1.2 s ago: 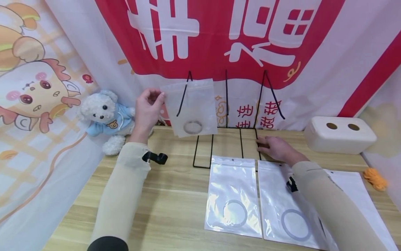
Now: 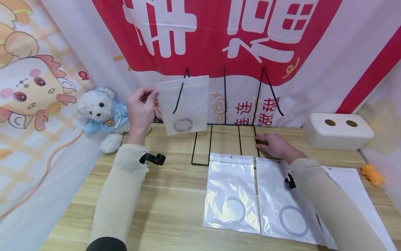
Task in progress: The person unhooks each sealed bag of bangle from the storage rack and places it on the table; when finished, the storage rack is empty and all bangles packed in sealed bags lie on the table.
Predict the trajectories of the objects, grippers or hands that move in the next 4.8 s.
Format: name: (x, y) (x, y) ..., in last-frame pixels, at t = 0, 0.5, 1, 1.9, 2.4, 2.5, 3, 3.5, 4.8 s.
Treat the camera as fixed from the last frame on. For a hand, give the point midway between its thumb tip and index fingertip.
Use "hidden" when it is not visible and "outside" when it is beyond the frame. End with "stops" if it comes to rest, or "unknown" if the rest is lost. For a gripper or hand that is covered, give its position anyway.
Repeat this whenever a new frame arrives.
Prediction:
sealed bag with brown bangle: (184, 105) (181, 111) (183, 122) (178, 133) (176, 143) (175, 145) (172, 160) (178, 166) (183, 185)
left hand: (155, 90) (153, 94) (151, 100) (147, 111) (143, 120) (142, 121) (143, 132) (154, 138) (166, 154)

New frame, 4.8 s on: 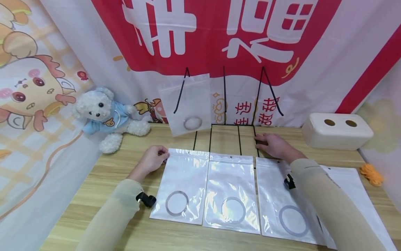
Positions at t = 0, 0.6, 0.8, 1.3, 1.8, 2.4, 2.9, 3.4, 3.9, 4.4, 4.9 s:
sealed bag with mauve bangle: (187, 105) (187, 105) (187, 105) (187, 105) (187, 105) (187, 104) (187, 106) (187, 107) (186, 112) (184, 118) (181, 122)
left hand: (166, 154) (165, 152) (162, 141) (154, 112) (155, 93) (158, 88) (159, 88) (158, 87) (156, 88) (155, 93) (152, 97)

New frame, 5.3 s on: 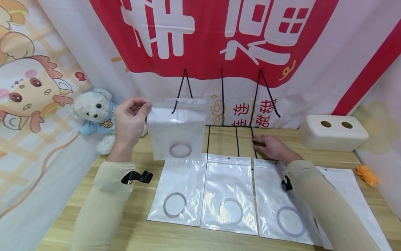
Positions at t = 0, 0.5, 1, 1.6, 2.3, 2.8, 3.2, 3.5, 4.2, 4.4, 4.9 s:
sealed bag with mauve bangle: (177, 130) (176, 135) (174, 141) (158, 149) (114, 167) (118, 172) (130, 180) (133, 182) (136, 181) stops
left hand: (148, 104) (145, 110) (143, 116) (123, 124) (80, 143) (93, 145) (114, 145) (119, 150) (123, 150) stops

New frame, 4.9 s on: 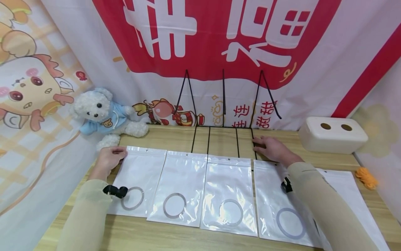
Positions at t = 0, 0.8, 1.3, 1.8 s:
left hand: (124, 151) (122, 151) (120, 145) (134, 134)
right hand: (249, 143) (249, 143) (249, 142) (255, 132)

